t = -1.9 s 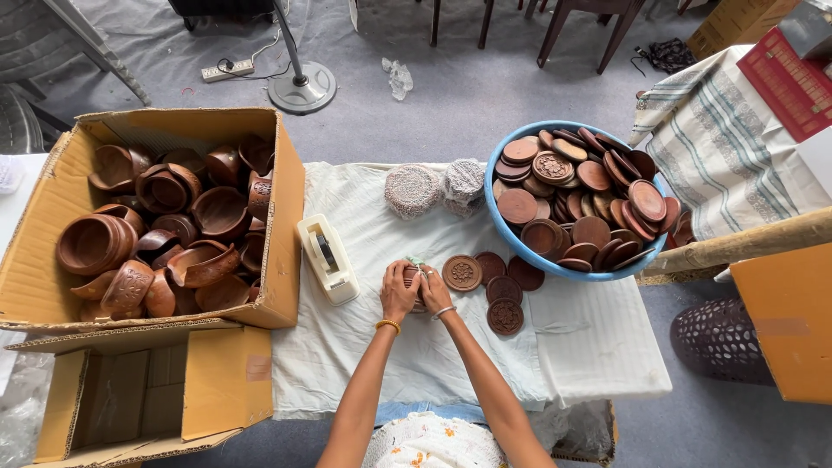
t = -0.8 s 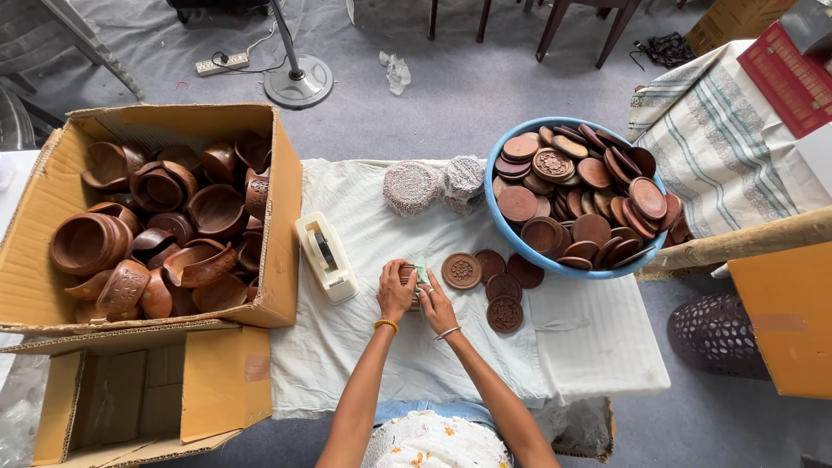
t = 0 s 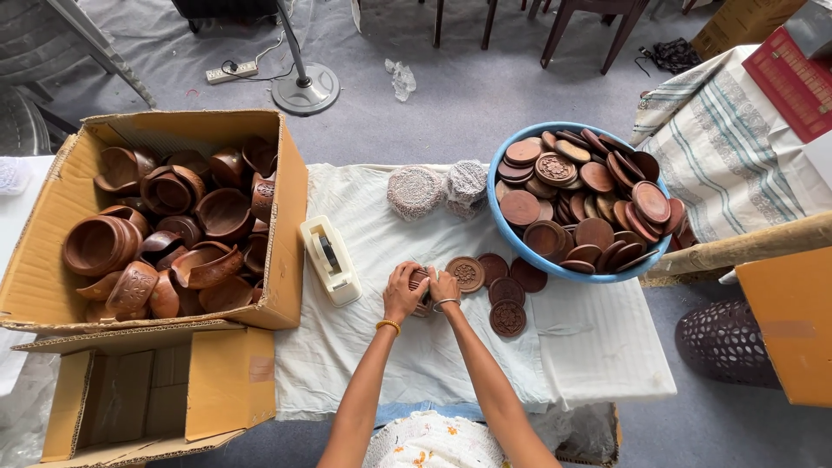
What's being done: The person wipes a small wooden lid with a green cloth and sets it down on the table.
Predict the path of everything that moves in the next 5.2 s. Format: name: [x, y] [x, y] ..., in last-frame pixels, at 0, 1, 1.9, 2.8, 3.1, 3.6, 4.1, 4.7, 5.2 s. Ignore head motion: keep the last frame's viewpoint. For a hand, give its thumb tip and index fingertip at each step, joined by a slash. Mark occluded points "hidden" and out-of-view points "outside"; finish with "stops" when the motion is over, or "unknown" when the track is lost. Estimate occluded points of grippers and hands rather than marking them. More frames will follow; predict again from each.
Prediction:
green cloth: [433, 276] [426, 271] [417, 262] [417, 263] [408, 268] [406, 267] [409, 268] [417, 263] [400, 274]
left hand: [427, 279]/[419, 266] [399, 287]/[395, 275] [402, 296]/[400, 287] [403, 290]/[402, 286] [409, 291]/[406, 285] stops
right hand: [429, 265]/[433, 275] [433, 285]/[431, 271] [422, 266]/[419, 260] [428, 262]/[426, 260] [405, 287]/[400, 271] [408, 255]/[412, 260] [414, 279]/[413, 262] [429, 263]/[428, 264] [395, 286]/[395, 269]

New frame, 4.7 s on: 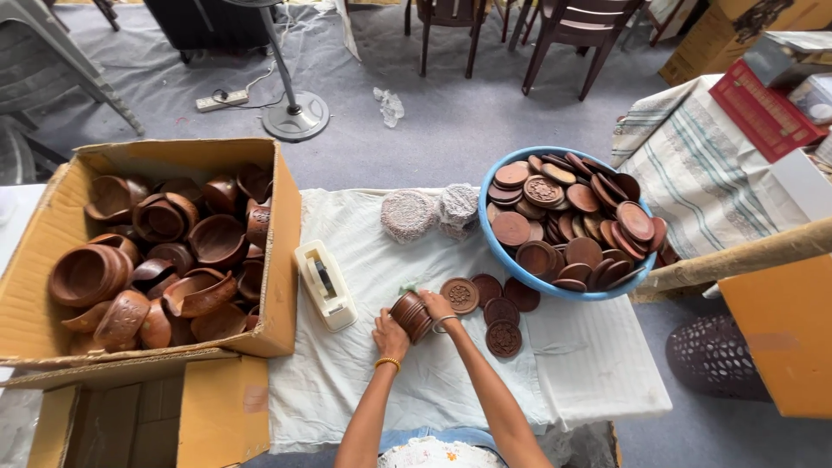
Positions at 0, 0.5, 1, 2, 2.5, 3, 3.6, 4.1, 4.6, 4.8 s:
green cloth: [410, 290] [393, 302] [410, 291] [420, 302] [436, 318] [429, 314] [412, 306] [411, 304] [424, 302] [420, 304]
left hand: [400, 323]/[395, 312] [404, 323]/[395, 313] [395, 327]/[393, 316] [398, 335]/[392, 320] [409, 319]/[392, 305] [421, 340]/[401, 317] [382, 309]/[398, 315] [389, 308]/[405, 316] stops
right hand: [421, 289]/[420, 291] [388, 313]/[388, 296] [419, 294]/[417, 295] [424, 303]/[420, 305] [442, 315]/[440, 325] [441, 315]/[438, 320] [407, 328]/[400, 312] [391, 323]/[388, 312] [421, 303]/[433, 284] [395, 315]/[394, 293]

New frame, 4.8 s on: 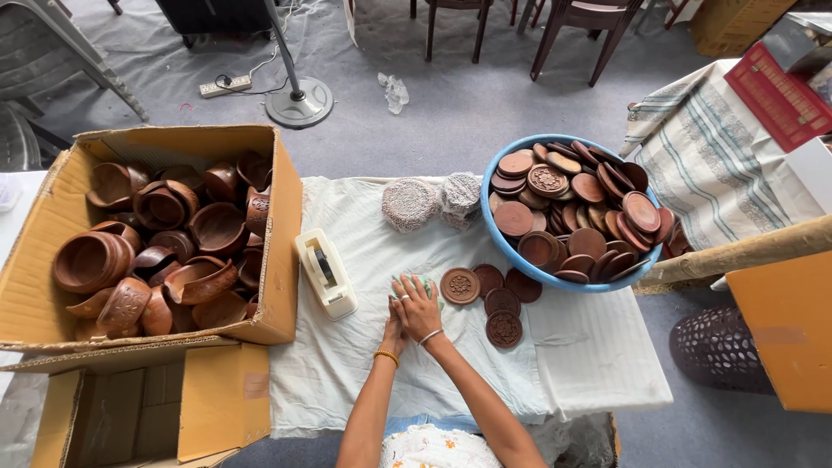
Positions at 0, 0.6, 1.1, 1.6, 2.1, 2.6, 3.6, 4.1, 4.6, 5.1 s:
green cloth: [422, 289] [421, 284] [420, 281] [434, 279] [413, 279] [419, 269] [425, 275] [398, 285] [410, 277] [429, 283]
left hand: [390, 297]/[410, 298] [409, 308]/[411, 301] [412, 309]/[413, 302] [414, 308]/[412, 300] [409, 306]/[405, 299] [412, 307]/[405, 301] [415, 308]/[409, 302] [405, 307]/[408, 305] [414, 307]/[409, 303] [413, 314]/[410, 306]
right hand: [397, 299]/[397, 277] [424, 268]/[428, 271] [390, 293]/[393, 286] [420, 279]/[426, 268] [381, 290]/[383, 283] [413, 264]/[419, 264] [412, 271]/[420, 265] [383, 299]/[383, 288] [393, 266]/[400, 268] [407, 287]/[416, 267]

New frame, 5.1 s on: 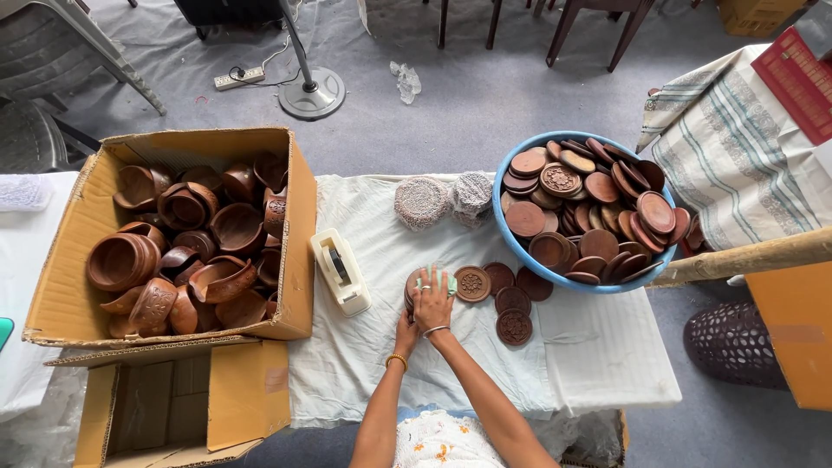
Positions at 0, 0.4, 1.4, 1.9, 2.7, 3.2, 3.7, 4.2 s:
green cloth: [441, 282] [427, 287] [428, 288] [434, 277] [424, 295] [437, 306] [420, 300] [413, 301]
right hand: [418, 286]/[427, 267] [391, 293]/[396, 287] [390, 294]/[398, 283] [426, 271]/[430, 269] [401, 272]/[409, 275] [403, 296]/[409, 274] [396, 275]/[405, 278] [406, 300]/[416, 268]

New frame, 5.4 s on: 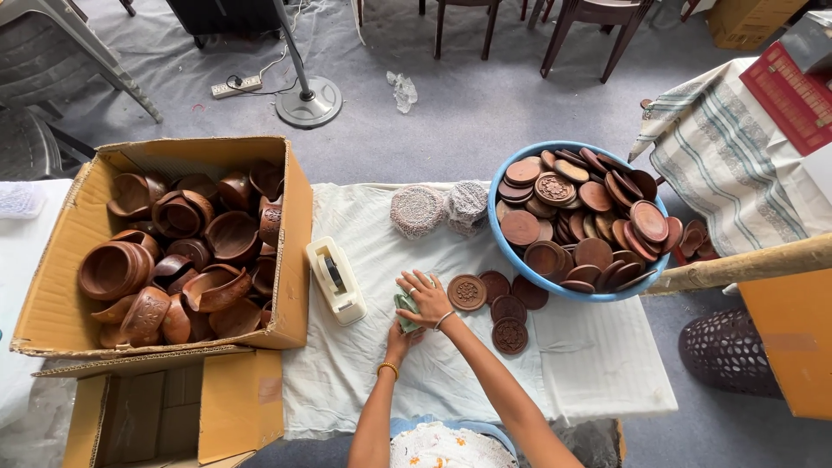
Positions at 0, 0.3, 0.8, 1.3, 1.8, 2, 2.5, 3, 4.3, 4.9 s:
green cloth: [407, 311] [413, 283] [407, 307] [409, 277] [408, 279] [388, 306] [419, 258] [396, 304] [424, 280] [423, 279]
right hand: [396, 311]/[397, 277] [406, 276]/[415, 270] [402, 302]/[397, 288] [415, 268]/[415, 257] [413, 271]/[417, 262] [392, 295]/[394, 284] [413, 270]/[416, 250] [402, 311]/[390, 289] [412, 283]/[412, 263] [399, 291]/[410, 262]

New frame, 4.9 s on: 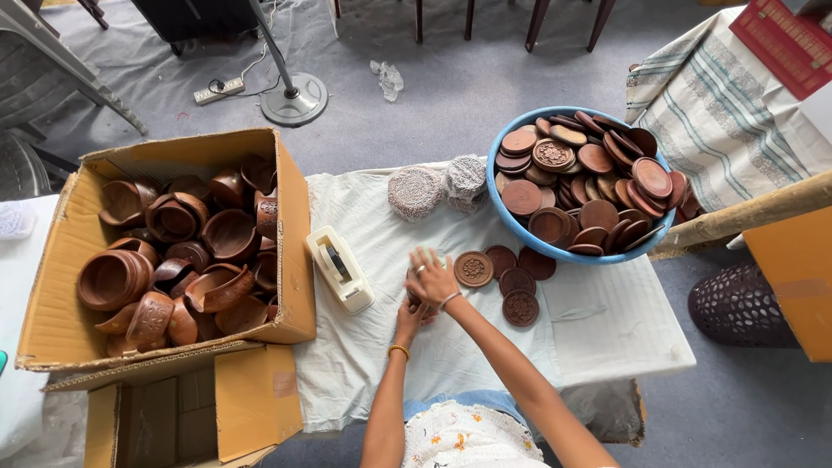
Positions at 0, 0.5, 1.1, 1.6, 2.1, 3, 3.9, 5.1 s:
green cloth: [431, 264] [430, 263] [433, 267] [431, 266] [432, 264] hidden [426, 283] hidden
left hand: [428, 299]/[425, 297] [428, 298]/[424, 294] [425, 299]/[423, 295] [427, 300]/[423, 296] [429, 300]/[424, 295] [426, 298]/[422, 296] [424, 298]/[410, 291] [429, 289]/[409, 286]
right hand: [408, 278]/[416, 248] [406, 272]/[416, 247] [403, 282]/[415, 251] [403, 272]/[416, 247] [413, 269]/[421, 244] [402, 286]/[399, 262] [431, 299]/[422, 275] [431, 261]/[426, 258]

